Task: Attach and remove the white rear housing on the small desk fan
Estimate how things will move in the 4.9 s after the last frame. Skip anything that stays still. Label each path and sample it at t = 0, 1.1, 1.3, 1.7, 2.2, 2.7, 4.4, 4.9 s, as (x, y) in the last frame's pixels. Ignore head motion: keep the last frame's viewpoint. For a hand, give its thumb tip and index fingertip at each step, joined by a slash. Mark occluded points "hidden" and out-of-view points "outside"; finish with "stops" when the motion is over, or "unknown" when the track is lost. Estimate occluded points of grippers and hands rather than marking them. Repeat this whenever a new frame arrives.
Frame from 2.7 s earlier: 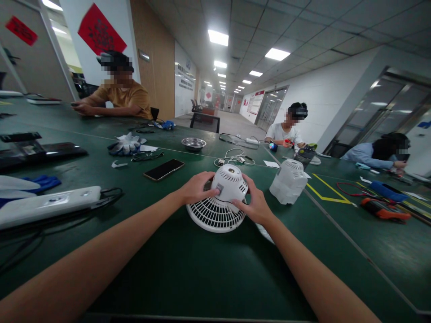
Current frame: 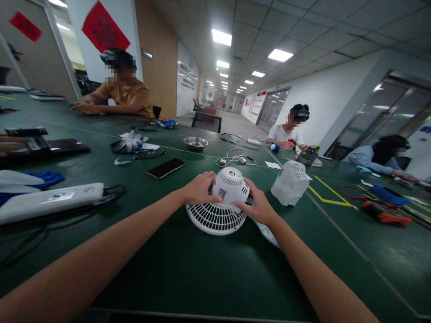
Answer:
white desk fan grille with motor: (216, 211) (220, 208) (223, 208) (224, 209) (224, 210) (224, 209) (224, 199) (224, 199)
left hand: (223, 199)/(222, 183) (221, 193)/(222, 180) (222, 191)/(228, 174) (226, 208)/(227, 164) (224, 207)/(228, 169) (226, 209)/(230, 170) (214, 180)/(215, 173) (214, 180)/(215, 173)
right hand: (235, 202)/(239, 177) (233, 204)/(244, 173) (233, 204)/(246, 172) (236, 210)/(241, 175) (237, 211)/(239, 178) (238, 209)/(239, 178) unknown

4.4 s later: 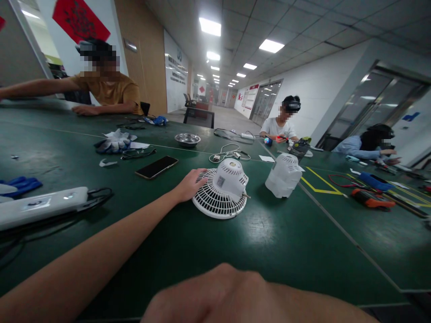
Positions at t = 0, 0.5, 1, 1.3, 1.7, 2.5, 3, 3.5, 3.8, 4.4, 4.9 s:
white desk fan grille with motor: (218, 196) (219, 196) (218, 196) (219, 195) (218, 195) (224, 182) (217, 180) stops
white vented rear housing: (230, 179) (230, 179) (230, 179) (231, 178) (230, 177) (234, 179) (257, 175) (257, 179) (257, 179) hidden hidden
stack of white rear housings: (284, 176) (284, 176) (284, 176) (284, 176) (284, 176) (284, 176) (284, 176) (284, 172) (291, 165) (273, 164) (291, 171)
left hand: (208, 178)/(208, 170) (208, 177)/(208, 170) (207, 178)/(207, 171) (207, 177)/(208, 170) (206, 176)/(205, 170) (208, 174)/(207, 173) (204, 174)/(202, 173) stops

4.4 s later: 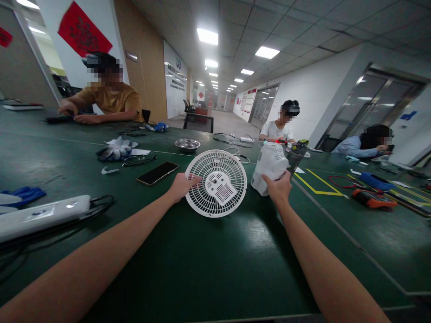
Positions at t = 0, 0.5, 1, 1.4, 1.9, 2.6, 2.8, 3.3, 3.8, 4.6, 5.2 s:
white desk fan grille with motor: (216, 183) (216, 183) (216, 183) (216, 184) (216, 183) (216, 183) (217, 183) (218, 180) (212, 197) stops
white vented rear housing: hidden hidden hidden (297, 162) (291, 160) (244, 178) (244, 178) (244, 178) (244, 178) (241, 178) (237, 172)
stack of white rear housings: (270, 168) (288, 174) (290, 175) (290, 174) (283, 182) stops
left hand: (203, 177)/(201, 178) (203, 178)/(201, 178) (203, 177)/(200, 177) (203, 177)/(201, 177) (203, 178)/(201, 178) (203, 178)/(201, 179) (203, 178)/(201, 179) (197, 168)/(200, 178) (195, 170)/(200, 179) (201, 176)/(201, 178) (201, 176)/(201, 177)
right hand: (264, 174)/(281, 170) (282, 176)/(304, 172) (288, 172)/(308, 168) (289, 173)/(310, 168) (283, 171)/(309, 163) (247, 185)/(254, 178) (243, 180)/(241, 183) (235, 182)/(229, 183) (227, 202)/(235, 188) (243, 191)/(250, 174) (249, 177)/(244, 176)

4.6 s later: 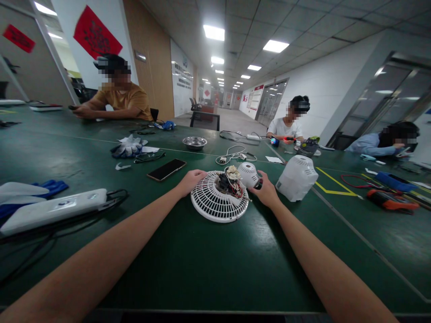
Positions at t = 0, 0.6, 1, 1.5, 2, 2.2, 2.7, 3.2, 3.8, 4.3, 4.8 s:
white desk fan grille with motor: (220, 195) (220, 195) (220, 199) (218, 205) (219, 204) (219, 204) (223, 201) (225, 205) (225, 205) (225, 204) (226, 197)
white vented rear housing: (249, 175) (245, 168) (231, 176) (229, 182) (230, 182) (230, 182) (232, 181) (230, 183) (231, 184) (230, 184) (234, 179)
left hand: (209, 173)/(208, 174) (208, 173)/(208, 174) (209, 175)/(211, 170) (222, 194)/(221, 182) (223, 193)/(221, 181) (224, 193)/(222, 181) (221, 188)/(224, 175) (225, 202)/(225, 165) (224, 202)/(228, 167) (224, 203)/(226, 168) (225, 191)/(225, 167)
right hand: (250, 188)/(257, 171) (256, 175)/(251, 173) (237, 193)/(246, 167) (236, 195)/(240, 171) (235, 193)/(239, 171) (235, 194)/(239, 171) (232, 194)/(244, 165) (236, 202)/(239, 171) (239, 204)/(238, 174) (238, 204)/(236, 173) (239, 191)/(245, 166)

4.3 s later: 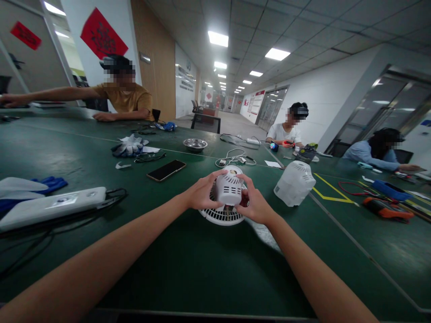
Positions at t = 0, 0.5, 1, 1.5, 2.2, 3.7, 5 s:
white desk fan grille with motor: (224, 206) (225, 199) (223, 197) (222, 195) (229, 184) stops
white vented rear housing: (229, 187) (234, 182) (234, 182) (239, 179) hidden (267, 185) hidden
stack of white rear housings: (295, 184) (295, 184) (295, 184) (295, 184) (295, 184) (299, 170) (290, 176)
left hand: (222, 205)/(226, 171) (223, 193)/(225, 170) (209, 175)/(208, 171) (203, 168)/(208, 171) (215, 179)/(213, 179) stops
right hand: (237, 207)/(236, 176) (237, 194)/(244, 169) (235, 198)/(244, 168) (236, 196)/(251, 170) unknown

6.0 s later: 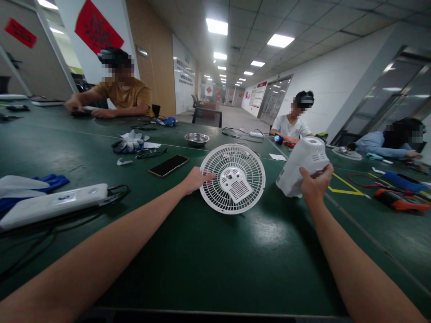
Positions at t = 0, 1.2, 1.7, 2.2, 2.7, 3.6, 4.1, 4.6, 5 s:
white desk fan grille with motor: (232, 179) (233, 179) (232, 179) (231, 185) (222, 197) (221, 194) (223, 196) (223, 196) (224, 200)
white vented rear housing: (314, 155) (254, 179) (251, 174) (251, 174) (251, 174) (253, 168) (238, 169) (236, 176) (239, 178)
right hand: (301, 168)/(325, 161) (255, 186)/(263, 180) (246, 179)/(239, 178) (247, 184)/(257, 168) (247, 187)/(251, 171) (265, 171)/(258, 171) (246, 181)/(253, 167) (244, 189)/(248, 165) (244, 187)/(246, 169)

